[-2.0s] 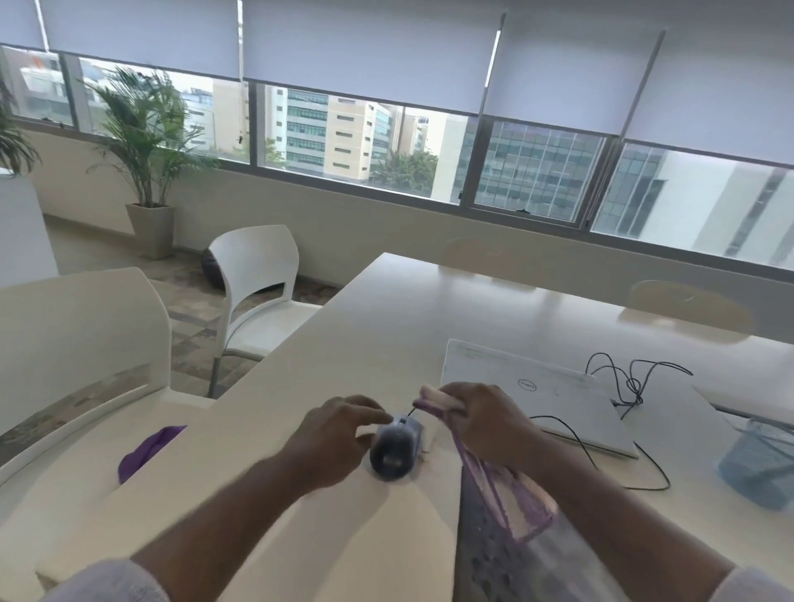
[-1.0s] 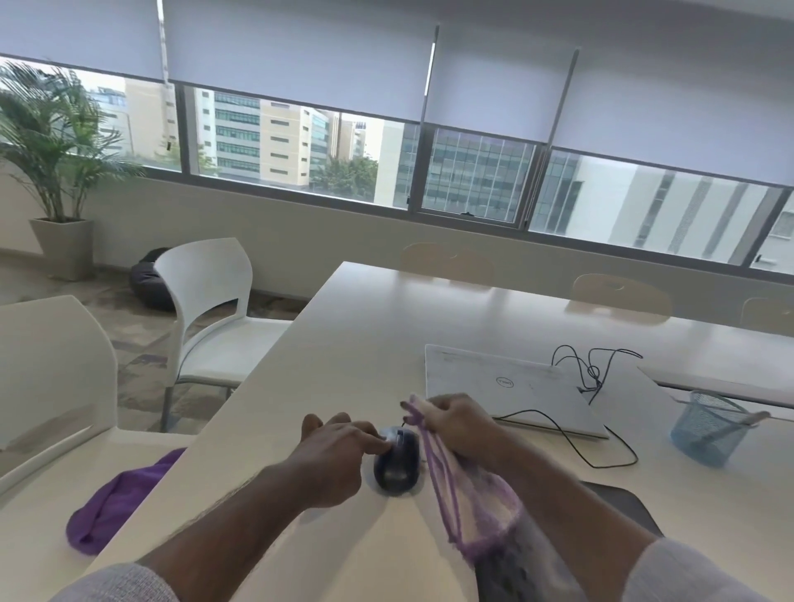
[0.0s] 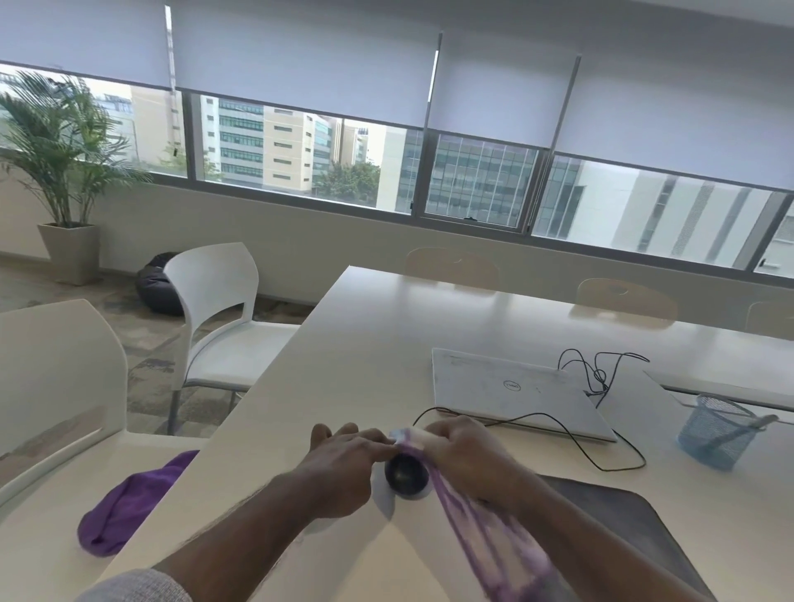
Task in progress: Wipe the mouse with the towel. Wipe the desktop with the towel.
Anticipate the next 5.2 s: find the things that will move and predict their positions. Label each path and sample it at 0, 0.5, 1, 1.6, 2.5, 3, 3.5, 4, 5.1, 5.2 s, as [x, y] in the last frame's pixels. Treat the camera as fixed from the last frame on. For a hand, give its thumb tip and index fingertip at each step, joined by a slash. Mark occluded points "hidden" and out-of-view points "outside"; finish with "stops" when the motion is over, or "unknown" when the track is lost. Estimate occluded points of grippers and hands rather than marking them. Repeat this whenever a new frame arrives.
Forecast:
purple and cream towel: [489, 534] [493, 536] [514, 532] [511, 541] [487, 512] [503, 491] [539, 502] [561, 494] [781, 554] [790, 564]
left hand: [349, 459]/[412, 435] [339, 463]/[406, 431] [339, 467]/[405, 430] [337, 469]/[404, 434] [335, 471]/[404, 430] [343, 478]/[407, 434] [514, 446]/[492, 438] [582, 468]/[585, 458] outside/[776, 466] outside
right hand: [411, 433]/[428, 460] [426, 502]/[398, 481] [412, 512]/[388, 498] [438, 451]/[431, 439] [429, 430]/[434, 434] [468, 397]/[456, 396] [521, 414]/[514, 395] [595, 449]/[582, 419] outside outside

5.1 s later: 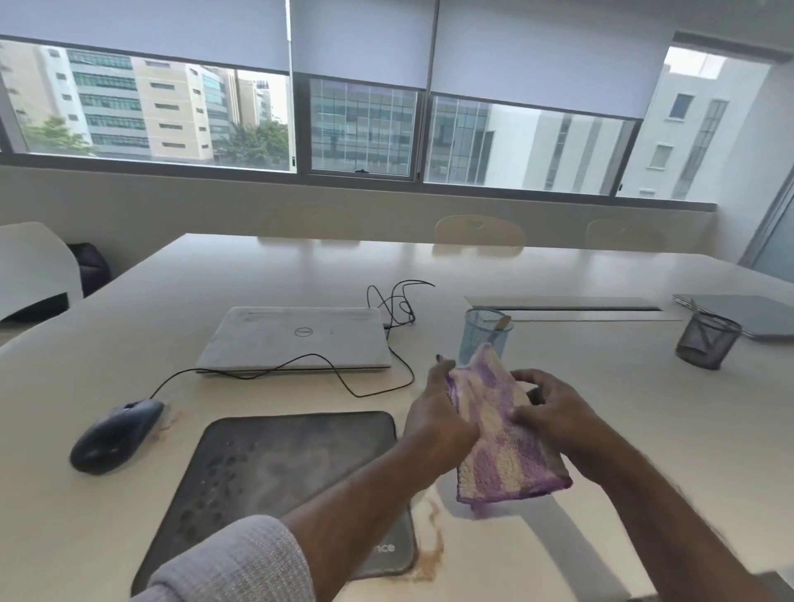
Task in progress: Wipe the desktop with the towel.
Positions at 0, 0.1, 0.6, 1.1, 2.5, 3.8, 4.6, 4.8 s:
dark wired computer mouse: [115, 437] [115, 437] [115, 437] [115, 437] [115, 437] [115, 437] [115, 437] [128, 423]
purple and cream towel: [499, 434] [508, 440] [514, 461] [489, 460] [521, 446] [521, 446] [503, 446] [504, 447]
dark gray mouse pad: [283, 487] [283, 487] [283, 487] [283, 487] [290, 496] [313, 412] stops
left hand: [482, 424]/[462, 361] [490, 424]/[492, 380] [502, 444]/[484, 424] [449, 436]/[427, 411] [173, 462]/[184, 478] [221, 400]/[224, 415] [184, 425]/[184, 415] [133, 442]/[131, 423]
right hand: [507, 411]/[503, 380] [519, 423]/[514, 389] [531, 447]/[532, 407] [479, 423]/[476, 409] [392, 453]/[394, 461] [404, 396]/[409, 394] [478, 448]/[499, 441] [477, 443]/[504, 450]

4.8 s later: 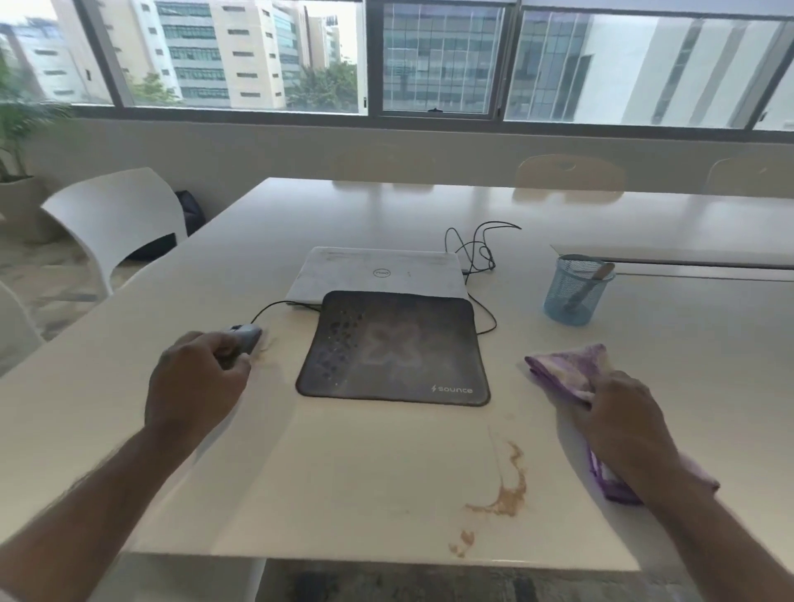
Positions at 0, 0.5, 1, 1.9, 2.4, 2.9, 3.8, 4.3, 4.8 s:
dark wired computer mouse: [236, 343] [228, 347] [209, 307] [226, 323] [233, 351] [230, 357] stops
purple and cream towel: [593, 403] [455, 352] [308, 339] [242, 442] [293, 485] [329, 474] [530, 446] [391, 485] [377, 584]
left hand: [243, 357]/[240, 341] [249, 362]/[200, 352] [216, 309]/[184, 335] [236, 328]/[205, 340] [254, 361]/[213, 368] [185, 409]/[166, 395] [193, 431]/[172, 405] [206, 438]/[188, 407] [209, 434]/[190, 402]
right hand: [565, 395]/[595, 405] [436, 332]/[439, 336] [294, 309]/[283, 294] [237, 448]/[214, 432] [285, 494]/[254, 468] [326, 473]/[285, 471] [508, 444]/[489, 404] [360, 486]/[347, 463] outside/[336, 582]

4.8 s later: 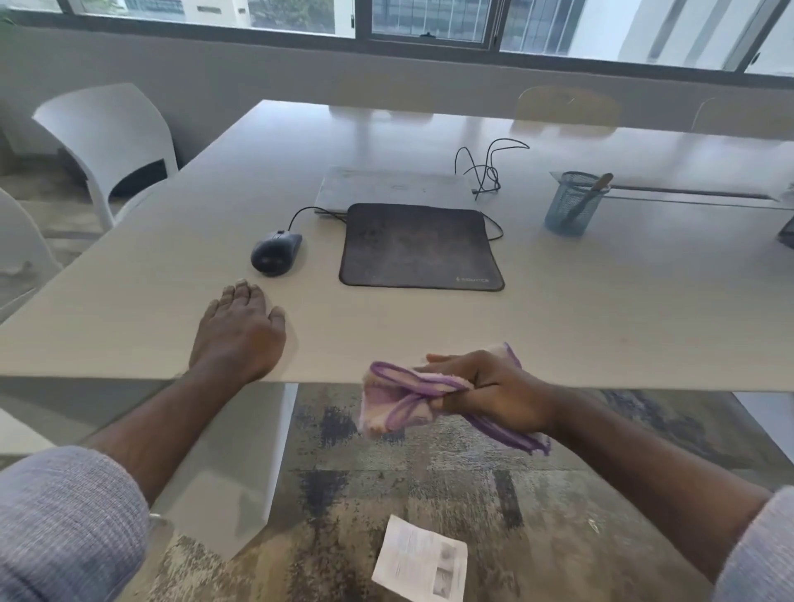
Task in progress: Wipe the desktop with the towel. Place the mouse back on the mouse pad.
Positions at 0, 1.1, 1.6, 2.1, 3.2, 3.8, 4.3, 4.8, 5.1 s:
purple and cream towel: [428, 397] [528, 299] [497, 338] [453, 364] [566, 308] [590, 305] [597, 313] stops
left hand: [274, 307]/[249, 286] [272, 307]/[248, 286] [273, 306]/[249, 286] [271, 307]/[250, 287] [293, 308]/[277, 279] [300, 305]/[280, 274] [335, 266]/[322, 252] [338, 243]/[336, 256] [337, 243]/[335, 250]
right hand: [428, 402]/[403, 388] [547, 294]/[537, 305] [492, 339]/[471, 338] [475, 365]/[453, 376] [536, 278]/[556, 279] [523, 284]/[578, 272] [514, 250]/[527, 248] [494, 258]/[495, 265] [492, 253]/[494, 256]

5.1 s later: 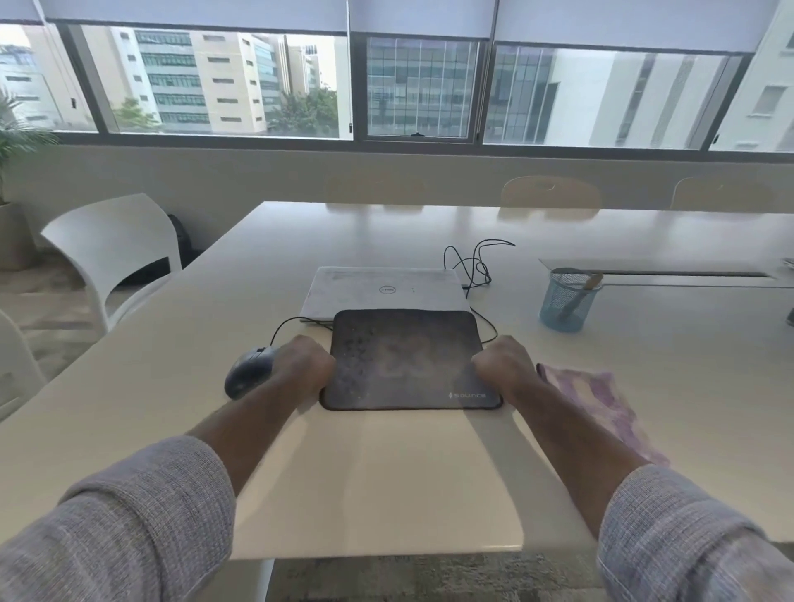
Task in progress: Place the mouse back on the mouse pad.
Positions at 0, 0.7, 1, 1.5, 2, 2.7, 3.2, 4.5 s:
dark wired computer mouse: [249, 372] [249, 372] [249, 372] [249, 372] [249, 372] [249, 373] [255, 364] [390, 400]
dark gray mouse pad: [408, 360] [402, 358] [390, 394] [380, 426] stops
left hand: [320, 360]/[318, 366] [315, 354]/[314, 356] [291, 392]/[291, 392] [282, 419]/[287, 423] [233, 389]/[240, 389] [214, 402]/[206, 369] [210, 401]/[206, 370] [207, 398]/[202, 367]
right hand: [486, 363]/[489, 363] [482, 344]/[481, 341] [476, 379]/[476, 380] [474, 415]/[476, 414] [440, 389]/[444, 389] [222, 382]/[273, 354] [217, 381]/[264, 355] [354, 403]/[419, 379]

